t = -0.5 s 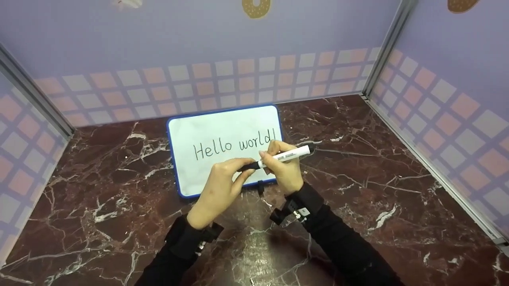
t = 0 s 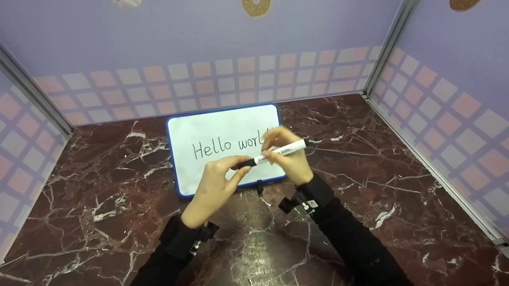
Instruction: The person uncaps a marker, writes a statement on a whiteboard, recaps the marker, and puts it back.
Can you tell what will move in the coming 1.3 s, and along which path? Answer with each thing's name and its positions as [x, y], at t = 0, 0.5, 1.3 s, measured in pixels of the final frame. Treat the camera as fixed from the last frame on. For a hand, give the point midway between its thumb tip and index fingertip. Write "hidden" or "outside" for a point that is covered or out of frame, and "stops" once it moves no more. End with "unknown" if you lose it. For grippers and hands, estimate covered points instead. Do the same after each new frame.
white whiteboard marker: [281, 151] [264, 148] [308, 136]
black marker cap: [244, 164] [234, 157] [295, 122]
left hand: [249, 160] [235, 154] [173, 136]
right hand: [261, 142] [254, 147] [302, 130]

